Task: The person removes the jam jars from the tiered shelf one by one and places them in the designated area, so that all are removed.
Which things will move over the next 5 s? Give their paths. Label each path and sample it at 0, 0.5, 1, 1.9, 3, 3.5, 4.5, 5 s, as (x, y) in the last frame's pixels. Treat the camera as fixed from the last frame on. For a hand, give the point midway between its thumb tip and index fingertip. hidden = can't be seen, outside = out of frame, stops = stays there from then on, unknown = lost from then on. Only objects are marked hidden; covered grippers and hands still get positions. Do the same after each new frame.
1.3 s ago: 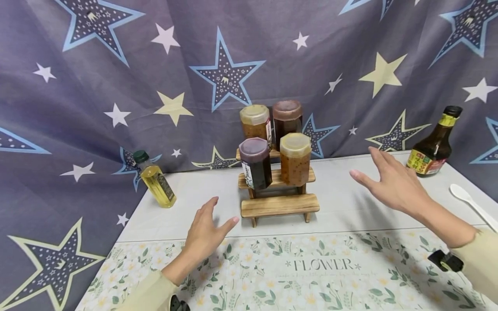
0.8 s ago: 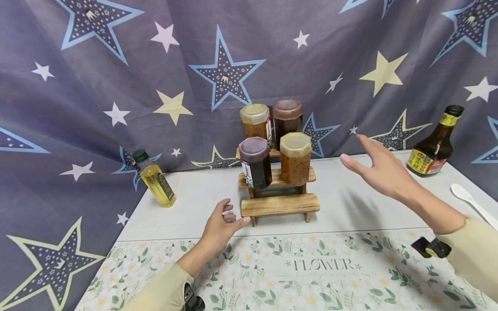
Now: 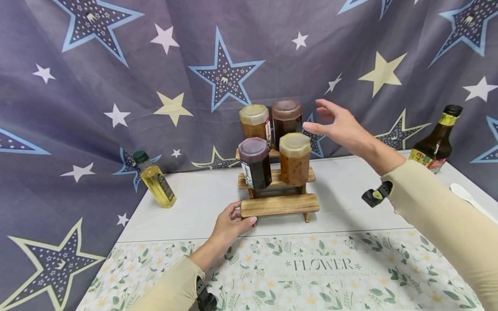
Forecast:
dark red jam jar: (287, 119) (287, 119) (287, 119) (324, 103) (342, 151) (340, 159) (337, 167) (340, 168)
right hand: (305, 113) (283, 109) (277, 112) (317, 88) (332, 140) (331, 147) (329, 159) (331, 160)

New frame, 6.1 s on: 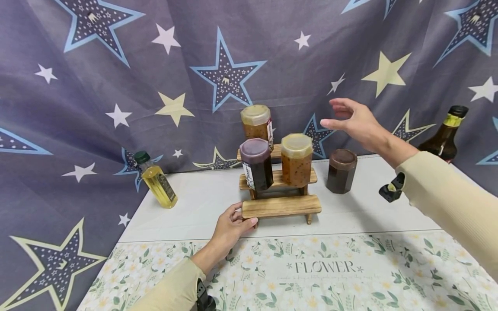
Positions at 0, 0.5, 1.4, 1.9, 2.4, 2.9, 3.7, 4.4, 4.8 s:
amber jam jar: (257, 124) (257, 124) (257, 124) (257, 125) (257, 124) (267, 111) (298, 100) (343, 108) (362, 114)
right hand: (319, 112) (286, 108) (253, 111) (243, 117) (244, 118) (252, 99) (284, 89) (330, 96) (354, 97)

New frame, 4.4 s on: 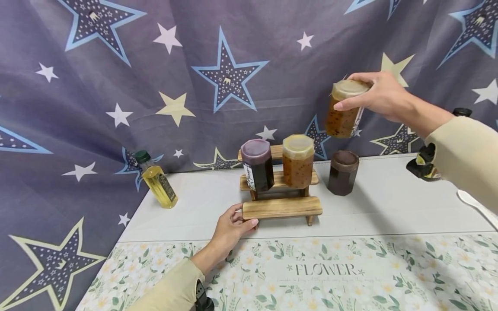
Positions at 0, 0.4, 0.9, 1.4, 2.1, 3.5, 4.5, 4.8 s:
amber jam jar: (345, 109) (364, 115) (385, 136) (384, 152) (380, 170) stops
right hand: (332, 97) (356, 98) (373, 123) (372, 142) (370, 158) (381, 133) (329, 143) (307, 143)

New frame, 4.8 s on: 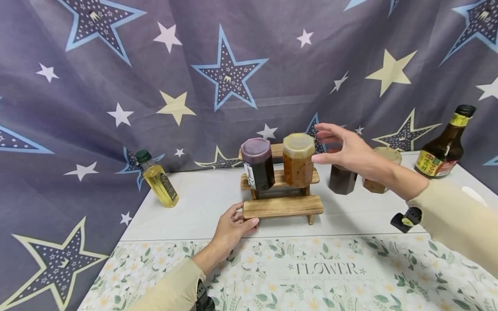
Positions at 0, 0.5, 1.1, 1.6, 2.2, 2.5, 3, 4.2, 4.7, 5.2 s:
orange jam jar: (298, 160) (299, 159) (299, 159) (306, 155) (337, 154) (352, 162) (364, 176) (365, 197) (365, 197) (362, 200)
right hand: (308, 141) (286, 146) (285, 147) (292, 140) (326, 139) (341, 146) (356, 162) (357, 183) stops

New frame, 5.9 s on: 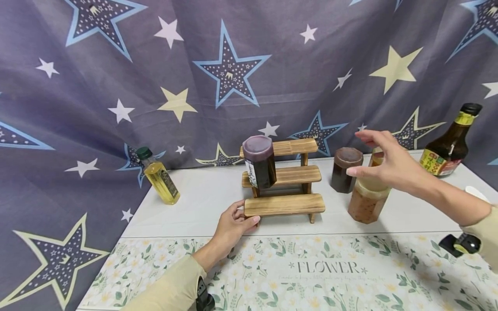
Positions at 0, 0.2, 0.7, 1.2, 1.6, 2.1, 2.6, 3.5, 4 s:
dark purple jam jar: (259, 162) (259, 162) (259, 162) (259, 162) (259, 162) (259, 161) (260, 161) (289, 155) (324, 142)
right hand: (345, 153) (331, 153) (297, 153) (272, 144) (254, 146) (246, 151) (246, 152) (276, 143) (311, 129)

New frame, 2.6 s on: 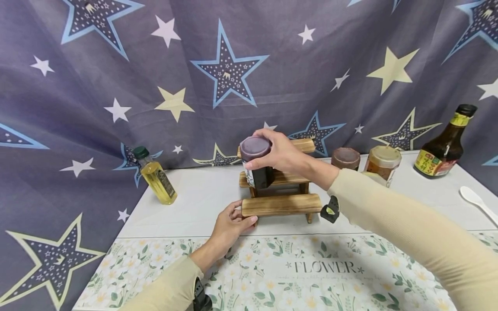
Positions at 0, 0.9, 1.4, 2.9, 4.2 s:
dark purple jam jar: (258, 162) (286, 155) (321, 142) (427, 162) (411, 194)
right hand: (243, 153) (273, 143) (309, 130) (416, 147) (403, 179)

